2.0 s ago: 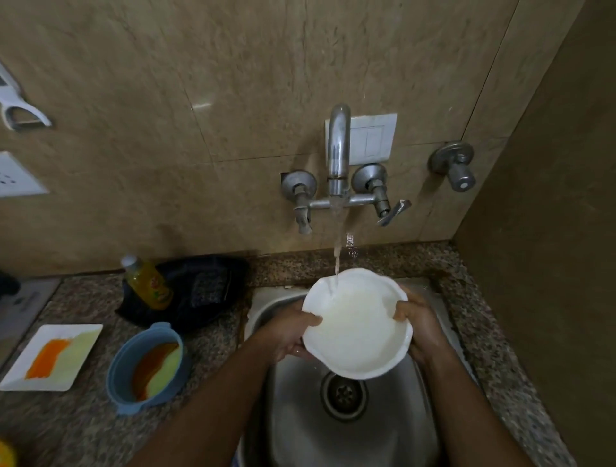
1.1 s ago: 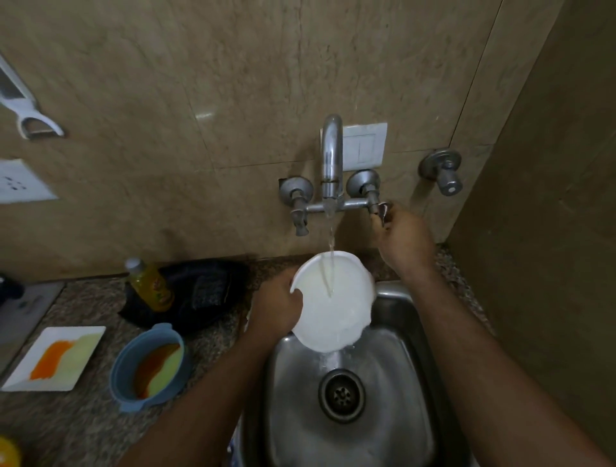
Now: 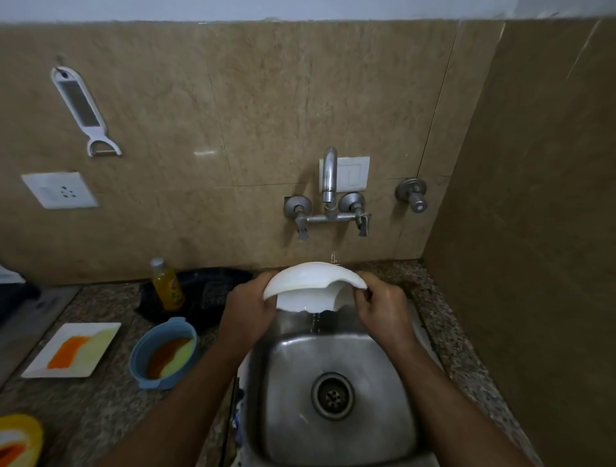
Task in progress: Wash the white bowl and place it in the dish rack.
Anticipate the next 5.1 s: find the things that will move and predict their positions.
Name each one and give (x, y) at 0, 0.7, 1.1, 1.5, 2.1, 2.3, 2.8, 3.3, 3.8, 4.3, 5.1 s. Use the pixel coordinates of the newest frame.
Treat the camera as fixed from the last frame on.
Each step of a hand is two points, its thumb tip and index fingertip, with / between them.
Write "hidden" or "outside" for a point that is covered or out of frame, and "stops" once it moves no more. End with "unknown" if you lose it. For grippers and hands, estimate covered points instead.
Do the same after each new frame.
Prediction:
white scalloped bowl: (315, 286) (312, 300) (312, 300) (313, 288) (311, 309) (310, 311) (233, 310) outside outside outside outside
left hand: (275, 291)/(279, 274) (277, 304)/(279, 295) (274, 306)/(278, 293) (282, 295)/(279, 273) (278, 302)/(279, 291) (277, 306)/(277, 298) (202, 318)/(196, 290) outside outside outside outside
right hand: (358, 289)/(350, 277) (354, 302)/(351, 294) (354, 301)/(349, 292) (353, 295)/(347, 265) (350, 296)/(341, 281) (350, 305)/(342, 291) (287, 292)/(264, 305) (47, 297)/(45, 284) outside outside outside

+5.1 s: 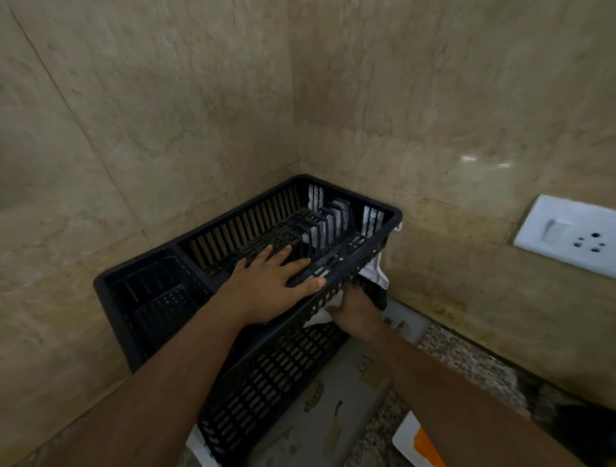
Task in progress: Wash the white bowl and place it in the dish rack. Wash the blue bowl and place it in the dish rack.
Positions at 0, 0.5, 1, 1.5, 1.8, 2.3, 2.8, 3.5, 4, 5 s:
white scalloped bowl: (325, 310) (347, 323) (347, 323) (347, 323) (347, 323) hidden hidden hidden hidden hidden
left hand: (322, 281)/(310, 256) (402, 330)/(386, 300) outside outside outside unknown
right hand: (325, 306)/(332, 294) (477, 392)/(461, 379) outside outside outside unknown

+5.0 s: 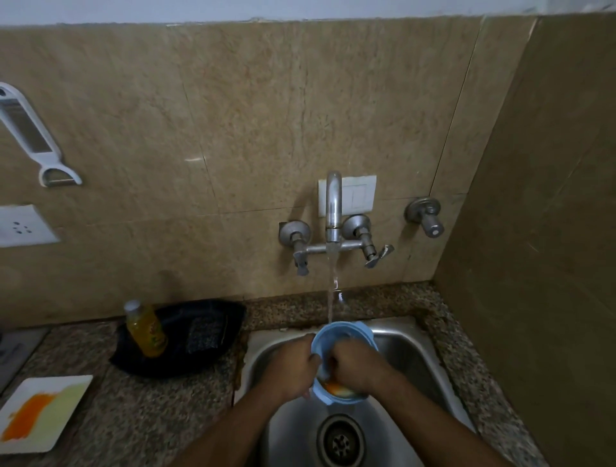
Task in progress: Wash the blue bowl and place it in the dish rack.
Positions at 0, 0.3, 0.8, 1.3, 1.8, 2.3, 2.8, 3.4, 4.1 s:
blue bowl with handles: (344, 361) (344, 358) (347, 352) (338, 341) (315, 324) (336, 341) (338, 353) (343, 343) (337, 340)
left hand: (316, 349)/(325, 343) (318, 349)/(325, 341) (318, 342)/(329, 334) (316, 334)/(313, 300) (306, 352)/(309, 317) (315, 332)/(326, 320) (314, 351)/(322, 321) (324, 325)/(334, 331) (324, 315)/(331, 316)
right hand: (324, 360)/(325, 355) (327, 366)/(331, 355) (326, 365)/(327, 360) (358, 339)/(350, 338) (372, 343)/(370, 325) (340, 346)/(333, 332) (324, 380)/(318, 326) (321, 359)/(317, 330) (325, 374)/(314, 358)

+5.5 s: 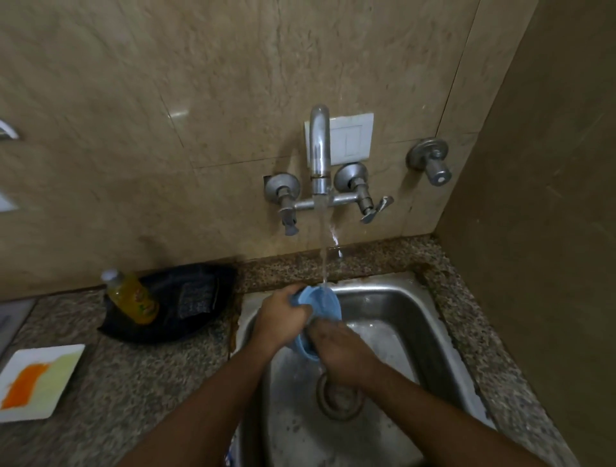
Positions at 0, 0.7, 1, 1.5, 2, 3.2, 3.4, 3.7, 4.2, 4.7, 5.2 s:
blue bowl with handles: (316, 320) (324, 305) (322, 305) (339, 316) (338, 310) (335, 308) (337, 309) (335, 307) (334, 315) (326, 305) (325, 316)
left hand: (310, 307)/(314, 290) (325, 304)/(326, 285) (306, 287)/(312, 279) (323, 283)/(329, 293) (322, 281)/(329, 289) (318, 284)/(324, 285) (318, 286)/(323, 289) (317, 282)/(322, 284) (322, 286)/(326, 290) (311, 286)/(311, 279) (328, 302)/(315, 283)
right hand: (316, 357)/(306, 337) (331, 345)/(322, 326) (354, 315)/(344, 306) (323, 336)/(315, 316) (303, 333)/(302, 308) (328, 361)/(308, 302) (323, 353)/(313, 295) (322, 344)/(326, 286) (311, 358)/(299, 328) (321, 354)/(309, 339) (312, 344)/(307, 339)

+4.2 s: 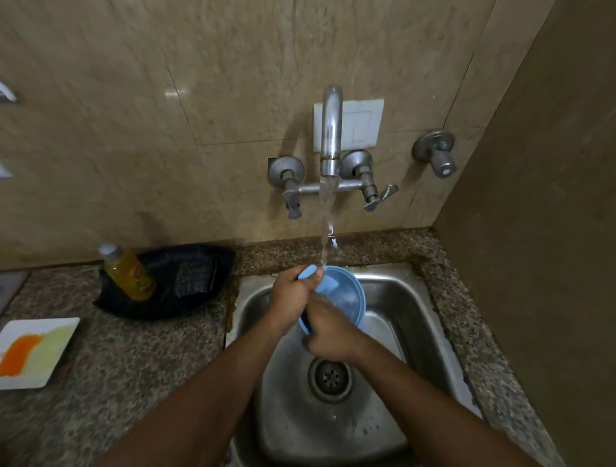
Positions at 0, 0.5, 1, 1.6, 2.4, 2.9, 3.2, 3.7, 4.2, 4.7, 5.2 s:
blue bowl with handles: (332, 299) (324, 290) (323, 301) (314, 298) (319, 284) (314, 295) (313, 295) (309, 299) (313, 303) (308, 304) (310, 332)
left hand: (322, 271)/(325, 274) (310, 270)/(311, 263) (326, 287)/(314, 269) (302, 283)/(309, 263) (324, 295)/(308, 265) (300, 291)/(300, 269) (301, 286)/(304, 263) (300, 287)/(289, 272) (301, 290)/(302, 269) (299, 285)/(303, 282) (298, 298)/(293, 314)
right hand: (307, 340)/(296, 311) (317, 337)/(306, 322) (308, 327)/(303, 322) (299, 347)/(284, 317) (322, 323)/(318, 312) (303, 331)/(292, 315) (305, 337)/(294, 317) (311, 340)/(305, 329) (307, 352)/(296, 328) (326, 341)/(311, 304) (314, 330)/(310, 318)

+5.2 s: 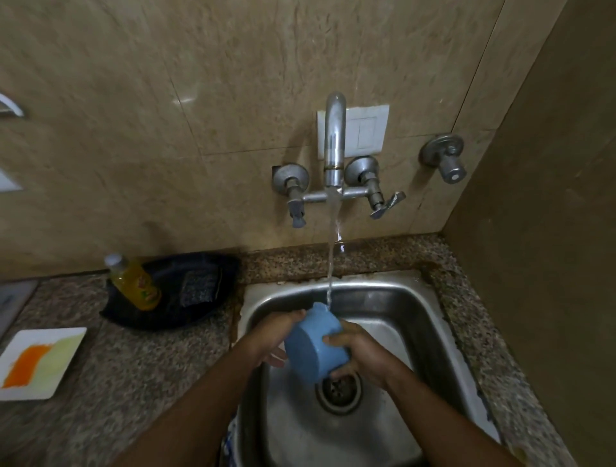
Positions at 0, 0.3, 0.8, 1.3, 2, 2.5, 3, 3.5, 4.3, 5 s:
blue bowl with handles: (317, 344) (320, 336) (332, 301) (350, 306) (321, 295) (328, 320) (325, 307) (302, 315) (329, 294) (324, 289)
left hand: (304, 308)/(299, 324) (296, 300)/(295, 322) (308, 276)/(317, 283) (325, 283)/(333, 282) (303, 277)/(309, 278) (301, 293)/(308, 296) (308, 304)/(309, 294) (289, 335)/(285, 294) (306, 299)/(289, 280) (304, 262)/(312, 273)
right hand: (320, 343)/(317, 329) (326, 319)/(322, 320) (340, 315)/(338, 300) (324, 289)/(323, 302) (322, 353)/(311, 321) (345, 355)/(335, 344) (340, 354)/(332, 344) (346, 334)/(335, 341) (352, 299)/(345, 293) (338, 275)/(349, 251)

